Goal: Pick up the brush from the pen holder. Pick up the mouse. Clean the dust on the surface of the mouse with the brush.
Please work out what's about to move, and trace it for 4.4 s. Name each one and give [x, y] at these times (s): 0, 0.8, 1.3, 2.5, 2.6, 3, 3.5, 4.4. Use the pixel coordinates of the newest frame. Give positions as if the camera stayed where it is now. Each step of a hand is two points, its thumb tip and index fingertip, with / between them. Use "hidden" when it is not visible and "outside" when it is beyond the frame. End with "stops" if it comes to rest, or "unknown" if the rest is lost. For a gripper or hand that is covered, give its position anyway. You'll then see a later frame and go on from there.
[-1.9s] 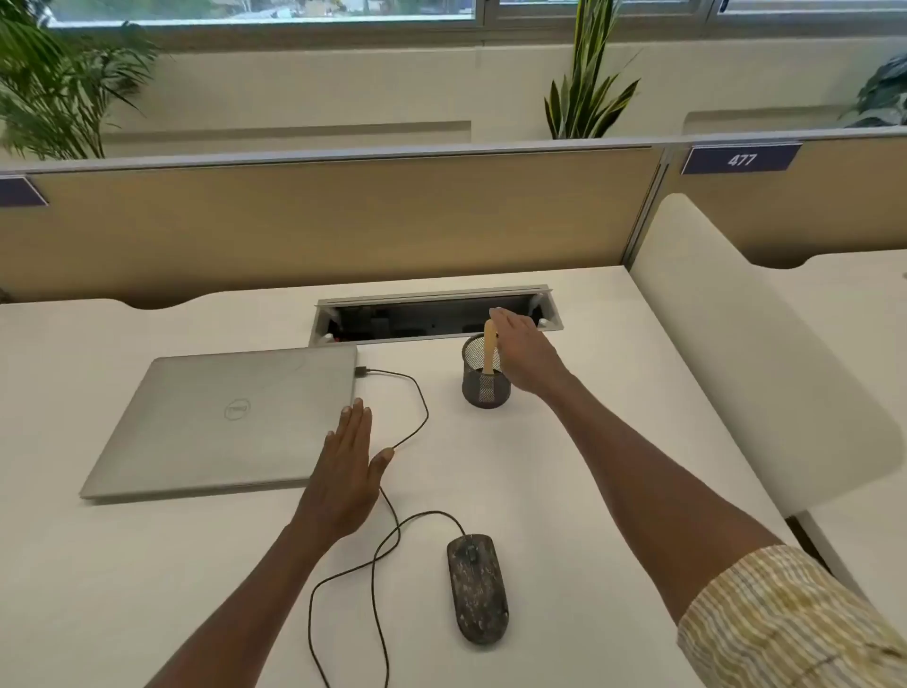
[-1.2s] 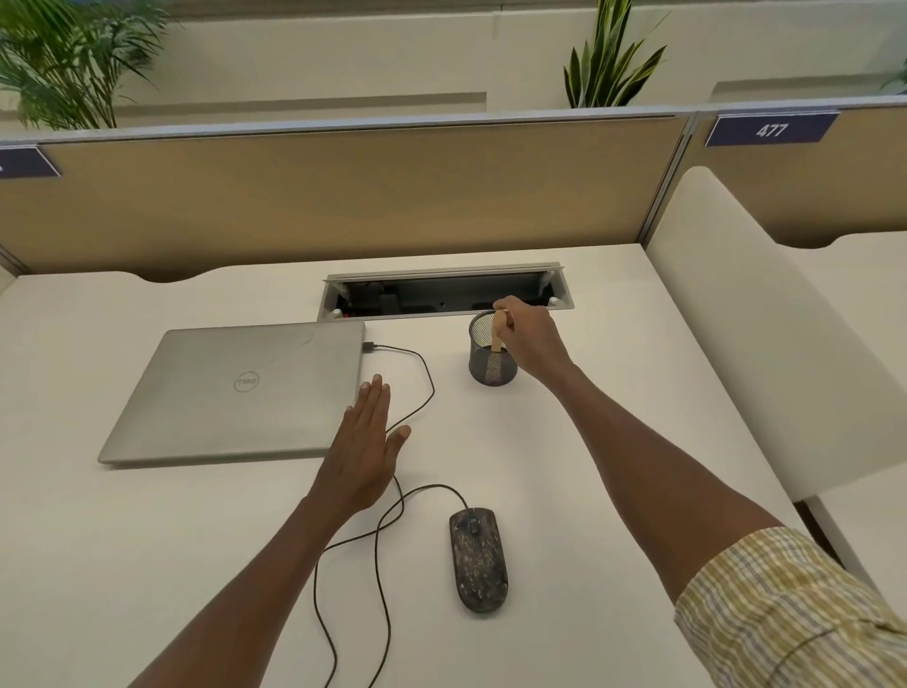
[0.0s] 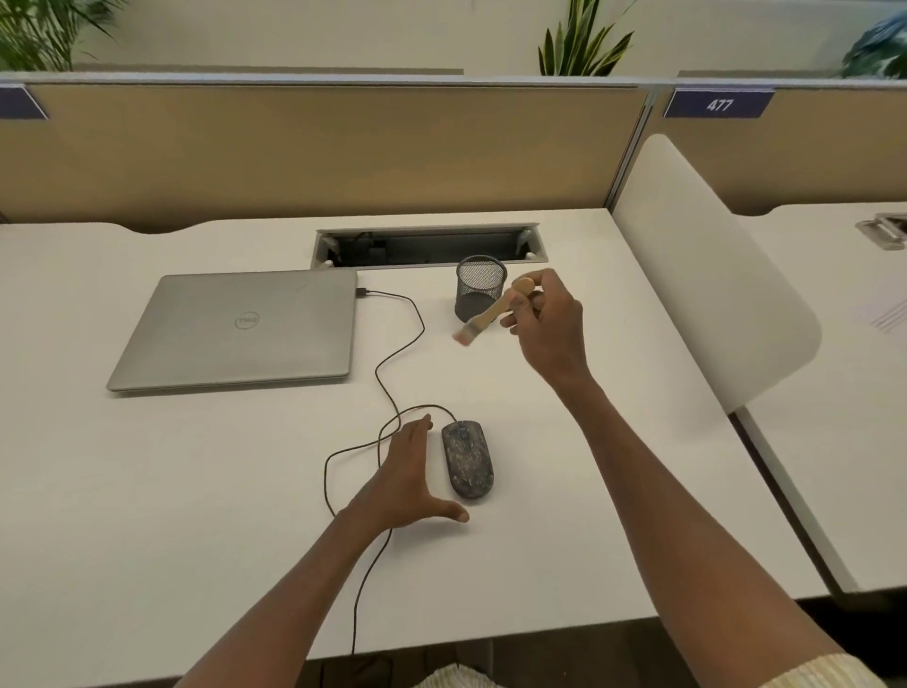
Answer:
small wooden-handled brush: [493, 311] [523, 367] [529, 363] [459, 551] [459, 585] outside outside outside
dusty black wired mouse: [468, 458] [468, 458] [465, 454] [297, 617] [277, 668] outside outside outside
left hand: [474, 516]/[427, 418] [487, 506]/[445, 422] [478, 503]/[448, 420] outside/[284, 546] outside/[258, 590] outside outside outside
right hand: [520, 292]/[519, 290] [548, 353]/[549, 354] [555, 349]/[556, 350] [513, 521]/[522, 518] [513, 552]/[523, 548] outside outside outside

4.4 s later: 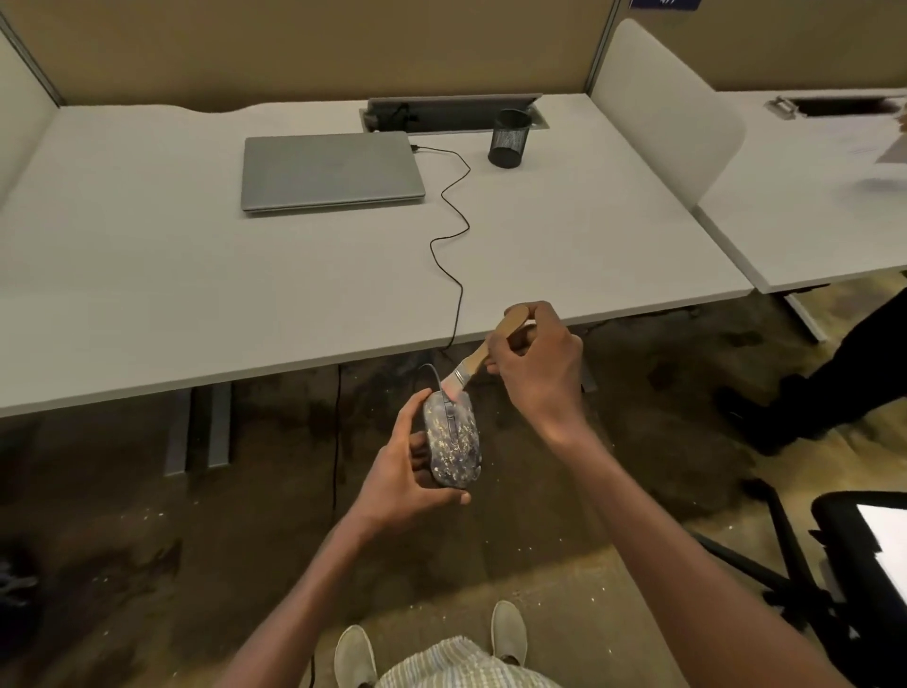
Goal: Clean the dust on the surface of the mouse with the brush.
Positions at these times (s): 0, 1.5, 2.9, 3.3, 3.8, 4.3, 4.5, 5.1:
small wooden-handled brush: [485, 350] [480, 342] [465, 330] [460, 331] [477, 332] [473, 344] [485, 338] [473, 343]
dusty black wired mouse: [452, 437] [443, 433] [438, 422] [441, 423] [440, 429] [436, 425] stops
left hand: [466, 499]/[432, 390] [460, 498]/[418, 387] [457, 480]/[417, 371] [459, 486]/[417, 375] [456, 492]/[416, 378] [462, 493]/[412, 377] [456, 489]/[409, 377] [461, 482]/[410, 369]
right hand: [492, 332]/[508, 316] [484, 327]/[495, 298] [467, 311]/[472, 273] [464, 314]/[469, 280] [491, 314]/[485, 297] [503, 328]/[487, 318] [515, 324]/[498, 312] [497, 327]/[486, 315]

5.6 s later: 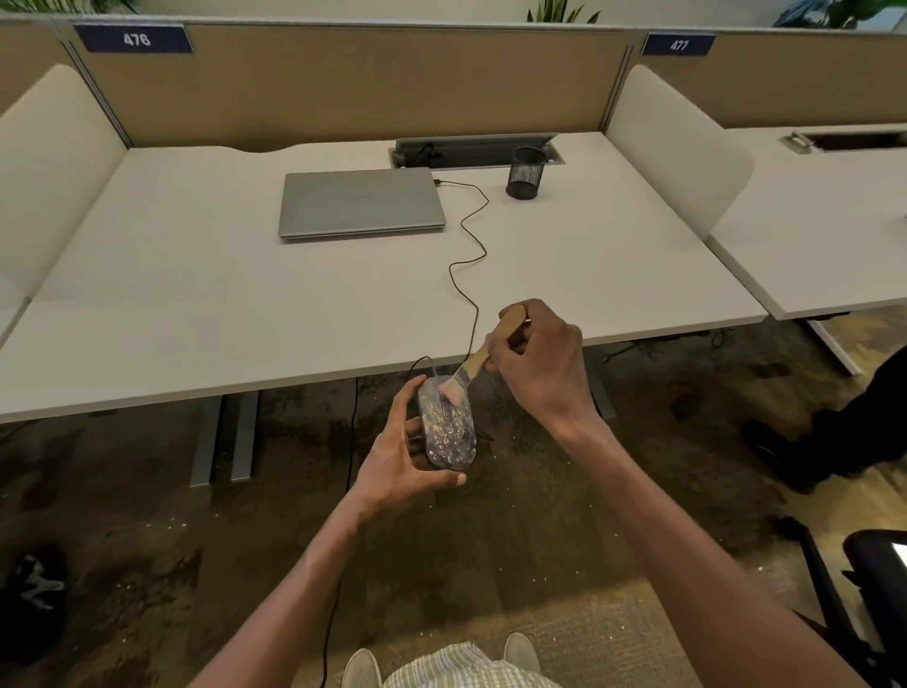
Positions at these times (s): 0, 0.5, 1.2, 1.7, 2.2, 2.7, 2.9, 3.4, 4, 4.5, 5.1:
small wooden-handled brush: [483, 353] [485, 345] [494, 359] [505, 361] [495, 366] [491, 367] [492, 361] [486, 376] [477, 380] [480, 375] [483, 361]
right hand: [491, 331]/[503, 314] [494, 326]/[505, 308] [505, 340]/[516, 324] [514, 345]/[521, 330] [519, 355]/[515, 341] [498, 346]/[511, 322] [502, 341]/[515, 315] [490, 354]/[499, 322] [479, 361]/[482, 321] [485, 353]/[487, 320] [489, 348]/[491, 320]

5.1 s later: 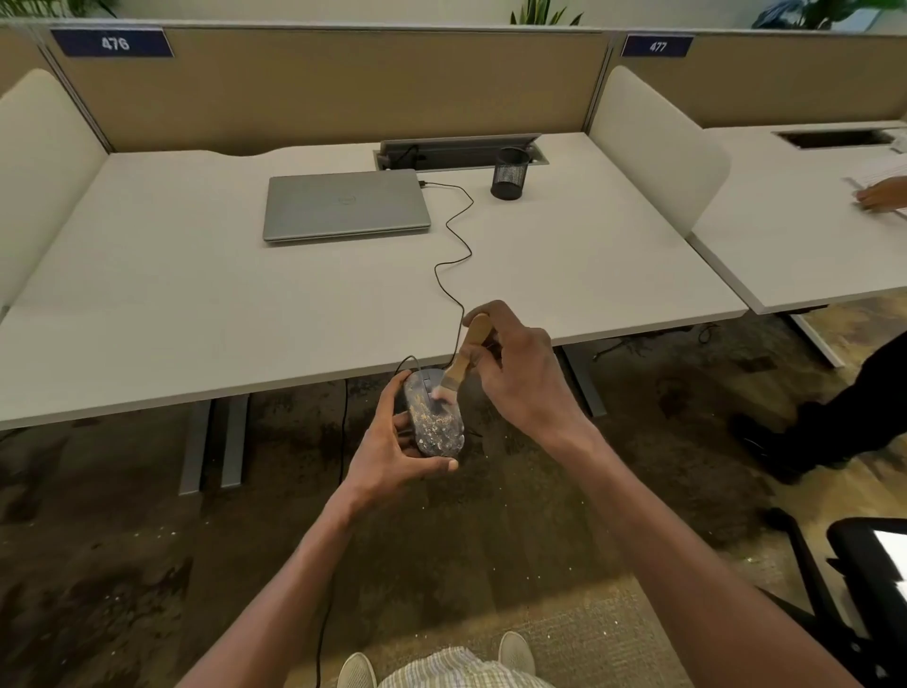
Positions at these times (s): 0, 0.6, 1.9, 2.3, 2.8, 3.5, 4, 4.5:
small wooden-handled brush: [463, 359] [458, 364] [486, 375] [479, 360] [474, 367] [477, 382] [485, 380] [478, 382]
dusty black wired mouse: [434, 413] [431, 414] [423, 419] [423, 416] [423, 416] [417, 419] stops
left hand: [461, 470]/[410, 374] [460, 469]/[405, 374] [453, 479]/[398, 381] [452, 473]/[396, 377] [456, 474]/[399, 376] [449, 478]/[391, 381] stops
right hand: [470, 346]/[470, 318] [466, 351]/[470, 332] [514, 358]/[502, 347] [513, 347]/[495, 339] [512, 356]/[489, 347] [506, 364]/[490, 357] [519, 368]/[504, 358] [511, 372]/[495, 361]

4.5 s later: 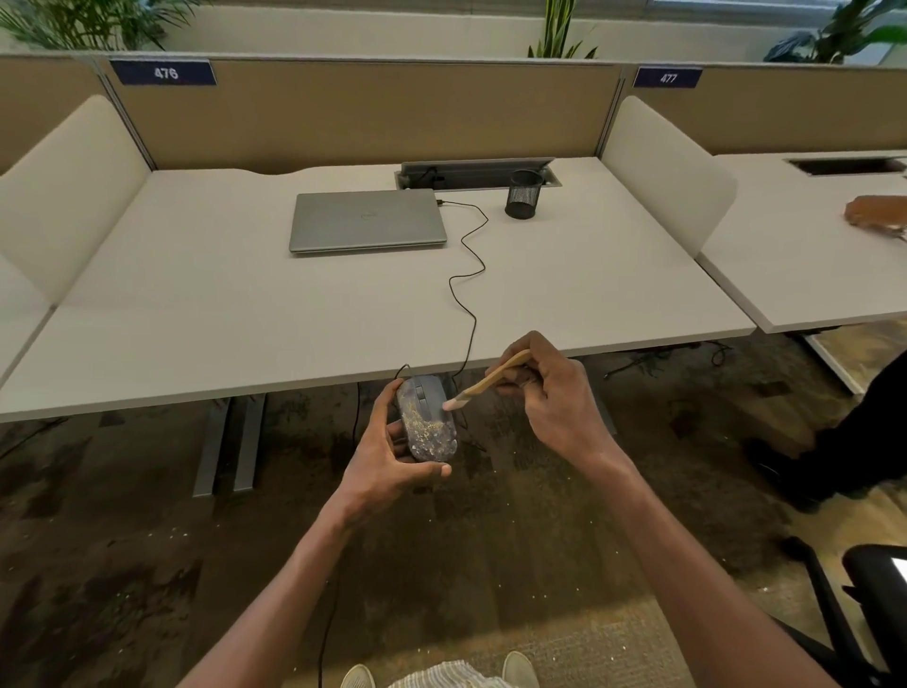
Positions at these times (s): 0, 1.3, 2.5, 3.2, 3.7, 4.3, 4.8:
small wooden-handled brush: [488, 380] [482, 369] [458, 351] [466, 351] [458, 350] [471, 355] [473, 357]
dusty black wired mouse: [428, 418] [436, 426] [443, 431] [442, 430] [445, 429] [442, 423] [440, 421]
left hand: [454, 476]/[406, 383] [455, 484]/[414, 387] [453, 485]/[428, 385] [453, 484]/[427, 384] [455, 485]/[429, 383] [452, 482]/[423, 382] [455, 479]/[420, 378]
right hand: [519, 372]/[504, 360] [511, 354]/[497, 340] [494, 337]/[468, 322] [499, 334]/[477, 323] [479, 331]/[466, 320] [482, 330]/[484, 310] [485, 332]/[491, 312]

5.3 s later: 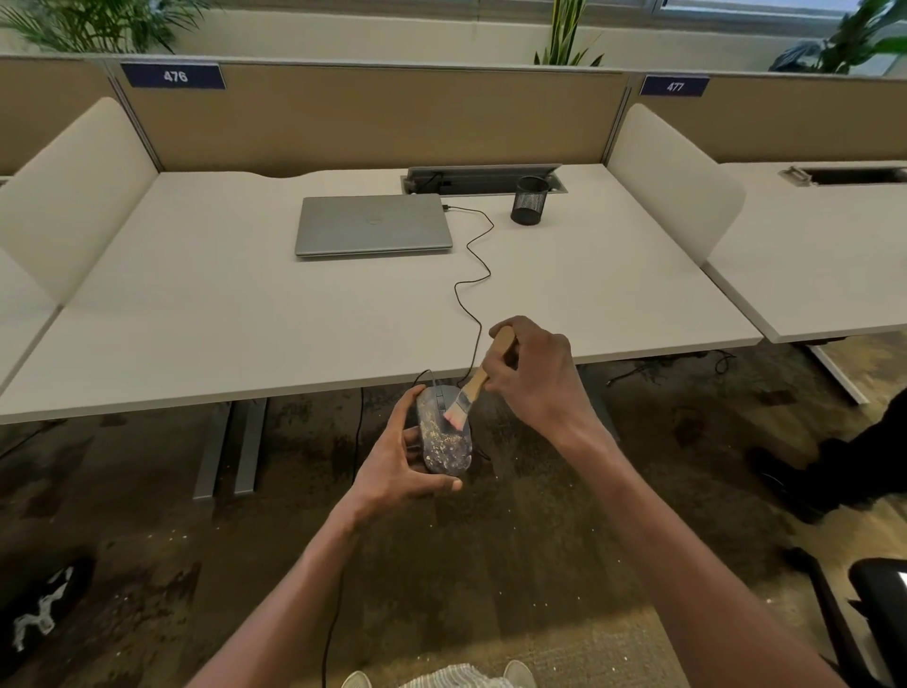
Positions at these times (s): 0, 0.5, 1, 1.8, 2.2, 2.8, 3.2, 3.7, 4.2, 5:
small wooden-handled brush: [480, 376] [490, 355] [482, 373] [483, 377] [497, 379] [502, 378] [507, 379] [486, 380] [480, 386] [502, 369]
dusty black wired mouse: [445, 430] [447, 429] [443, 423] [438, 417] [434, 416] [433, 417] [432, 419] [437, 420] [440, 417] [436, 409]
left hand: [458, 488]/[422, 388] [460, 486]/[424, 384] [459, 482]/[423, 383] [461, 474]/[413, 379] [462, 473]/[409, 382] [458, 476]/[412, 380] [458, 480]/[408, 383] [464, 481]/[414, 383] [469, 477]/[415, 381] [465, 464]/[414, 376]
right hand: [491, 351]/[493, 332] [507, 335]/[503, 318] [515, 360]/[495, 349] [512, 367]/[499, 354] [525, 369]/[514, 357] [537, 374]/[526, 359] [541, 374]/[529, 360] [516, 376]/[500, 361] [509, 380]/[492, 366] [534, 366]/[521, 353]

